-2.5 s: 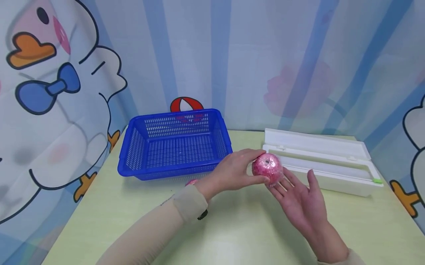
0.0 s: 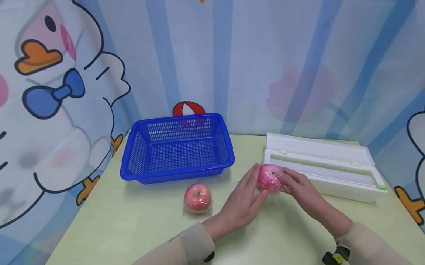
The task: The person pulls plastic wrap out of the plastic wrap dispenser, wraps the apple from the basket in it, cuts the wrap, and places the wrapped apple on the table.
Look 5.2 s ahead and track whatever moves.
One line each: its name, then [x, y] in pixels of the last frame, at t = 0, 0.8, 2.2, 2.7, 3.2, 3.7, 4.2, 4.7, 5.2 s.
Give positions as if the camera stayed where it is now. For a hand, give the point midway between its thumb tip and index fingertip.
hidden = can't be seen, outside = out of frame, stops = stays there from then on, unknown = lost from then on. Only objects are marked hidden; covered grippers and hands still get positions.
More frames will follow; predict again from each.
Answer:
pink apple in plastic wrap: [270, 179] [270, 173] [268, 175] [266, 174] [267, 169] [261, 172] [263, 172] [264, 172] [259, 183]
left hand: [259, 173] [254, 166] [257, 166] [254, 164] [247, 160] [244, 159] [243, 161] [247, 163] [245, 170]
right hand: [270, 167] [272, 164] [269, 165] [266, 171] [266, 167] [262, 169] [263, 169] [263, 170] [258, 179]

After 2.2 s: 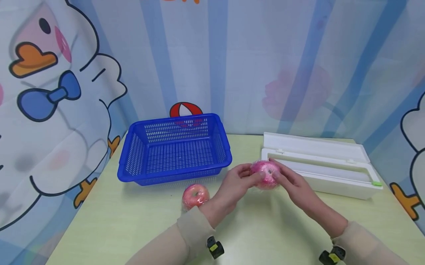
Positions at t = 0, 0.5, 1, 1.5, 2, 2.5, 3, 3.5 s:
pink apple in plastic wrap: [266, 174] [263, 173] [265, 168] [258, 171] [261, 171] [261, 171] [257, 182] [242, 195]
left hand: [255, 165] [252, 163] [245, 160] [242, 158] [241, 161] [245, 162] [243, 169] [235, 188]
right hand: [266, 164] [263, 170] [263, 166] [259, 168] [260, 169] [261, 169] [256, 178] [241, 190]

